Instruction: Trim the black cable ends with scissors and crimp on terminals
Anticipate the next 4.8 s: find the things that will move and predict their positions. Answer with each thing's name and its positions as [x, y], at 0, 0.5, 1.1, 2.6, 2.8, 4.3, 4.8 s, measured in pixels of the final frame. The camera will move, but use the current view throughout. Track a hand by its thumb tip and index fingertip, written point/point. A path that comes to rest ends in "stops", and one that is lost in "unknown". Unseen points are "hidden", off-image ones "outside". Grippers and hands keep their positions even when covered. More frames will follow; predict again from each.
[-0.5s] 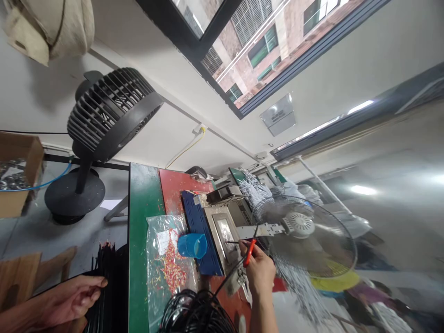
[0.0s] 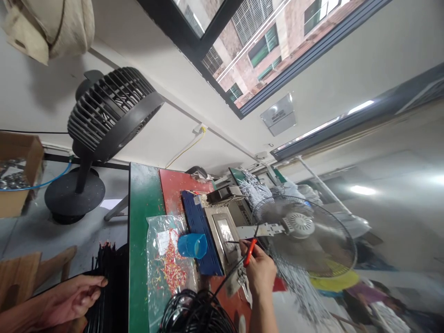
red-handled scissors: [250, 250] [249, 250] [249, 250] hidden [203, 291] hidden hidden
black cable: [230, 273] [229, 272] [229, 272] hidden [162, 296] [154, 305] [153, 301]
left hand: [104, 277]/[102, 285] [105, 277]/[103, 286] [104, 277]/[102, 285] [113, 270]/[104, 282] [148, 254]/[146, 265] [162, 280]/[162, 271] [160, 280]/[161, 269]

